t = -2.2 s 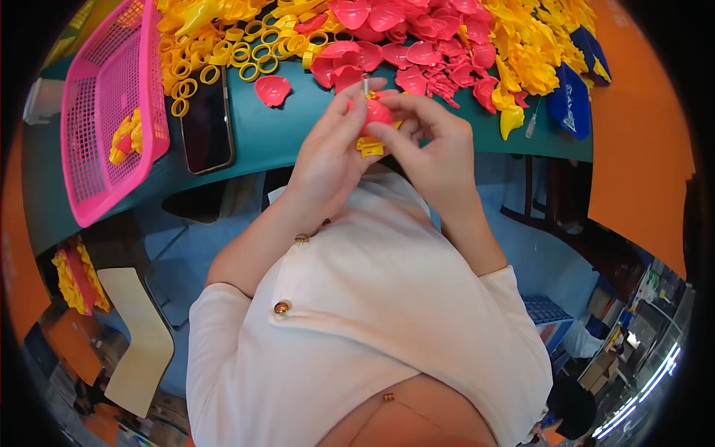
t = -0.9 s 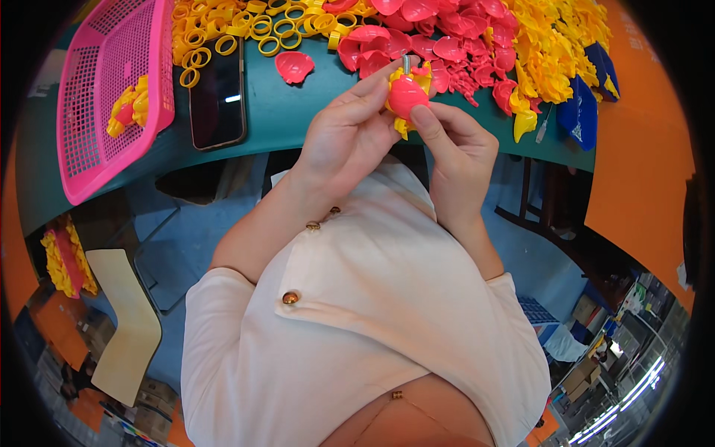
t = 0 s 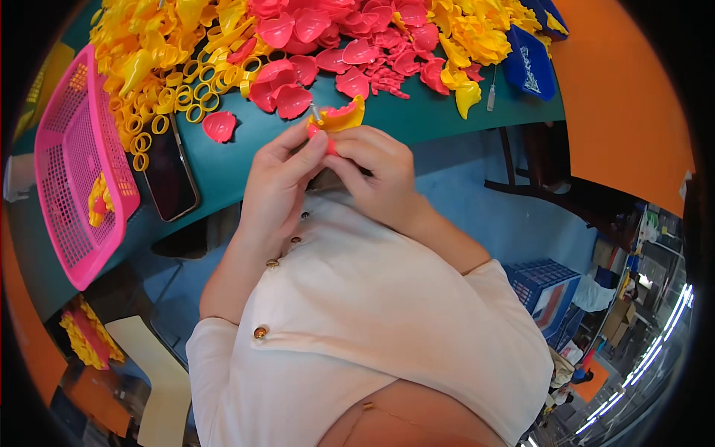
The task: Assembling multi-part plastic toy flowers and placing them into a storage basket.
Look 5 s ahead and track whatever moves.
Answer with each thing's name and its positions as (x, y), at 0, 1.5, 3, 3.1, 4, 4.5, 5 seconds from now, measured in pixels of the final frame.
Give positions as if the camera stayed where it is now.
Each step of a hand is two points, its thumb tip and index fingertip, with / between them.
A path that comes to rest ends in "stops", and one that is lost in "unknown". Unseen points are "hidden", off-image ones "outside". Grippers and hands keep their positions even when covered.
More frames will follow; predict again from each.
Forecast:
yellow toy body shell with metal pin: (338, 118) (291, 133) (321, 129) (322, 131) (292, 155) (216, 163) (202, 140)
red oval plastic shell: (324, 142) (276, 144) (318, 118) (317, 122) (278, 162) (215, 163) (176, 143)
yellow toy half shell: (467, 97) (354, 99) (327, 125) (325, 129) (300, 152) (232, 154) (207, 129)
left hand: (317, 134)/(329, 115) (251, 136)/(279, 122) (302, 126)/(311, 103) (302, 129)/(310, 103) (301, 181)/(271, 133) (234, 175)/(187, 148) (201, 166)/(184, 128)
right hand: (335, 153)/(336, 144) (355, 135)/(364, 79) (330, 172)/(321, 96) (332, 173)/(321, 100) (290, 174)/(286, 133) (232, 91)/(207, 85) (253, 161)/(236, 121)

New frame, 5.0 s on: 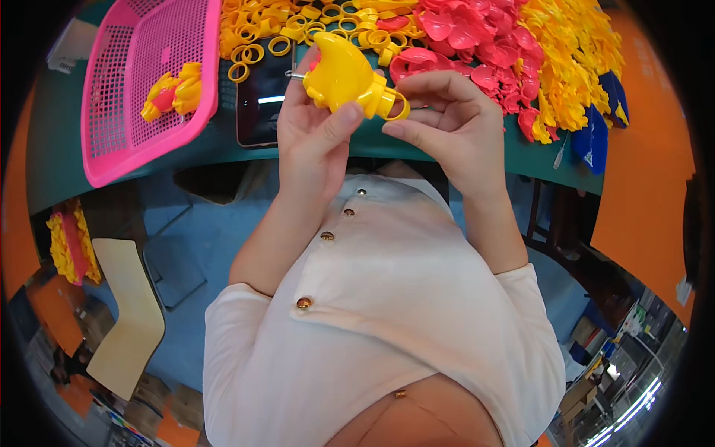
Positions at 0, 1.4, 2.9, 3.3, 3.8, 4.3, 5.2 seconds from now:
yellow toy body shell with metal pin: (344, 78) (140, 109) stops
red oval plastic shell: (313, 67) (142, 107) stops
yellow toy half shell: (344, 73) (146, 113) stops
yellow plastic ring: (394, 106) (133, 125) stops
yellow toy body shell: hidden hidden (398, 151) (403, 167) (401, 167) (406, 163) (440, 173)
left hand: (351, 101)/(331, 57) (253, 41)/(225, 29) (396, 128)/(410, 124) (402, 134)/(412, 146) (401, 133)/(411, 145) (407, 133)/(417, 144) (448, 152)/(451, 156)
right hand: (396, 124)/(398, 81) (437, 75)/(443, 66) (468, 124)/(468, 108) (589, 148)/(592, 143) (582, 136)/(586, 130) (590, 136)/(591, 132) (464, 150)/(460, 141)

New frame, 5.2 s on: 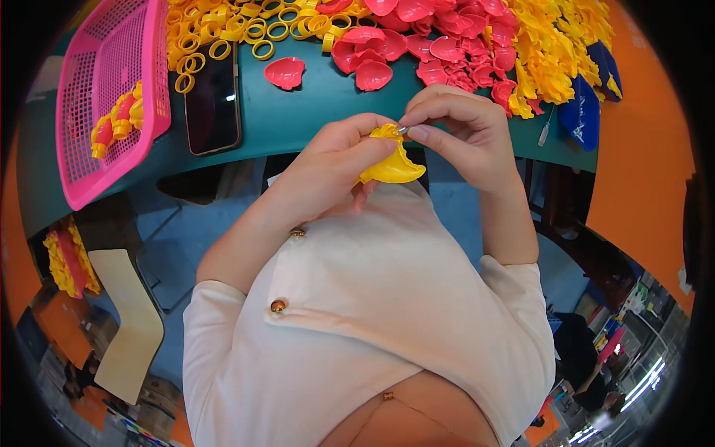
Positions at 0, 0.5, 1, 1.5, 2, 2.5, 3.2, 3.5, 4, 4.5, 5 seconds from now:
yellow toy body shell: (391, 160) (390, 161) (361, 125) (364, 94) (371, 103) (379, 101) (367, 107) (380, 115) (378, 119) (375, 126) (375, 146)
small metal spring pin: (402, 131) (399, 130) (349, 92) (348, 64) (371, 67) (369, 74) (345, 77) (359, 83) (360, 86) (366, 88) (372, 112)
red oval plastic shell: (432, 74) (432, 74) (432, 74) (427, 102) (383, 102) (365, 109) (346, 110) (358, 115) (360, 120) (361, 124) (362, 143)
small red ridged strip: hidden hidden hidden hidden hidden hidden (470, 100) (459, 100) (448, 128) (381, 99) (385, 122)
left hand: (396, 137)/(405, 140) (388, 136)/(399, 141) (346, 108)/(371, 107) (325, 78)/(356, 68) (344, 83)/(370, 75) (341, 86)/(364, 77) (336, 94)/(365, 92) (342, 94)/(377, 101) (349, 102)/(372, 101) (357, 103)/(376, 103) (363, 124)/(375, 121)
right hand: (418, 131)/(410, 123) (407, 135)/(400, 124) (435, 103)/(442, 85) (436, 102)/(420, 96) (386, 112)/(391, 86) (373, 131)/(373, 101) (468, 107)/(475, 99) (464, 110)/(469, 99) (441, 141)/(444, 126) (397, 108)/(392, 96) (399, 122)/(392, 116)

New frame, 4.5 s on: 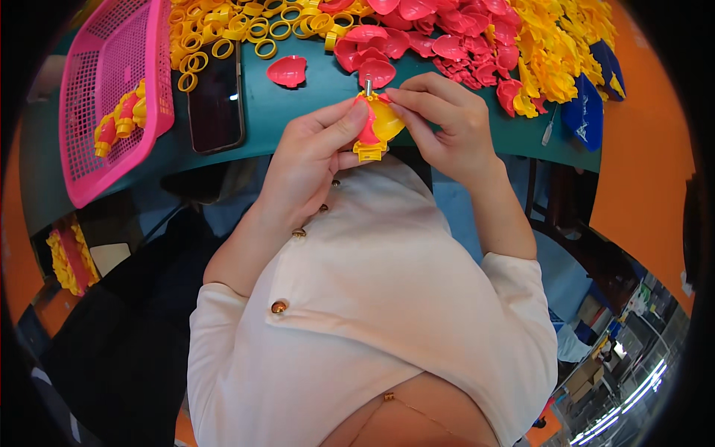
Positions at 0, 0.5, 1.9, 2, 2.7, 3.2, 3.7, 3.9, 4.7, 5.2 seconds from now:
yellow toy body shell: (378, 125) (379, 145) (391, 117) (390, 117) (427, 118) (419, 117) (418, 114) (420, 114) (412, 117) (386, 80)
small metal spring pin: (369, 87) (375, 111) (375, 84) (375, 84) (407, 77) (403, 74) (408, 70) (411, 72) (413, 68) (385, 43)
red oval plastic shell: (364, 123) (367, 142) (375, 117) (375, 117) (411, 121) (405, 119) (409, 117) (411, 119) (412, 111) (386, 70)
small red ridged strip: (384, 98) (388, 121) (400, 94) (399, 95) (433, 89) (429, 85) (432, 84) (434, 85) hidden hidden
yellow toy half shell: (524, 103) (524, 103) (525, 129) (523, 128) (479, 127) (463, 123) (464, 124) (461, 123) (433, 120) (403, 84)
left hand: (360, 102)/(379, 101) (366, 123)/(378, 120) (356, 99)/(382, 99) (356, 99)/(382, 100) (403, 101)/(414, 97) (408, 101)/(415, 91) (413, 102)/(416, 88) (416, 102)/(420, 88) (421, 101)/(424, 87) (397, 78)/(390, 57)
right hand: (400, 107)/(395, 95) (402, 121)/(395, 115) (514, 135)/(533, 115) (514, 130)/(537, 116) (457, 165)/(489, 100) (441, 156)/(478, 92) (442, 158)/(478, 94) (439, 156)/(480, 94) (426, 147)/(448, 93) (398, 113)/(415, 64)

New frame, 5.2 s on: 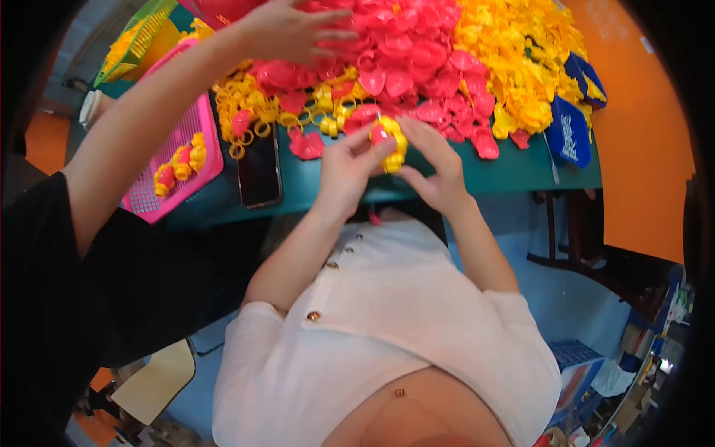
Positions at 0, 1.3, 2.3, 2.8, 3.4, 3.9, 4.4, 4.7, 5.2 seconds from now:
yellow toy body shell: (384, 144) (317, 130) (265, 139) (258, 144) (223, 167) (221, 161) (336, 158) (372, 154) (392, 145)
small metal spring pin: (379, 115) hidden hidden hidden hidden hidden (326, 124) (367, 120) (372, 117)
red oval plastic shell: (380, 136) hidden hidden hidden hidden hidden (328, 151) (369, 148) (376, 145)
yellow toy half shell: (395, 145) (323, 128) (268, 137) (260, 140) (226, 165) (224, 159) (348, 156) (388, 151) (444, 132)
red oval plastic shell: (374, 217) (377, 234) (299, 152) hidden hidden hidden hidden hidden hidden
pile of red plastic shells: (402, 61) (402, 61) (402, 61) (384, 89) (392, 88) (343, 96) (352, 91) stops
left hand: (390, 141)/(386, 125) (291, 128)/(310, 116) (220, 165)/(264, 119) (216, 166)/(248, 132) (181, 199)/(216, 148) (188, 186)/(215, 147) (342, 157)/(337, 132) (371, 151)/(367, 127) (368, 138)/(383, 132)
right hand: (398, 169)/(401, 128) (369, 243)/(368, 235) (335, 246)/(311, 244) (298, 147)/(294, 117) (293, 119)/(274, 102) (303, 82)/(292, 77) (356, 195)/(341, 134) (384, 188)/(383, 123) (454, 169)/(450, 101)

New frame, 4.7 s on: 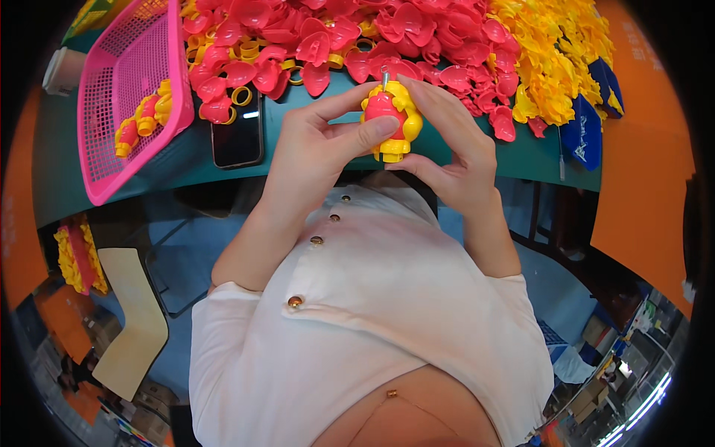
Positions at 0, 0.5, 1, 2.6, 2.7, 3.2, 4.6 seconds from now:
yellow toy body shell: (385, 121) (410, 113) (412, 115) (411, 129) (412, 126) (417, 133) (397, 142)
small metal spring pin: (385, 78) (391, 75) (394, 77) (413, 83) (416, 82) (427, 92) (424, 137)
red oval plastic shell: (382, 113) (390, 110) (395, 111) (408, 120) (408, 117) (414, 126) (385, 139)
small red ridged strip: hidden (414, 88) (417, 90) hidden hidden hidden (433, 148)
yellow toy half shell: (406, 121) (479, 113) (467, 123) (431, 130) (429, 126) (434, 130) (405, 151)
left hand: (388, 118)/(381, 86) (384, 101)/(398, 95) (390, 105)/(402, 96) (417, 119)/(412, 94) (420, 123)/(413, 94) (424, 131)/(420, 97) (390, 181)/(368, 112)
right hand: (392, 162)/(407, 87) (489, 162)/(487, 78) (438, 171)/(480, 93) (412, 171)/(438, 102) (408, 170)/(435, 100) (430, 148)/(437, 95) (420, 170)/(425, 139)

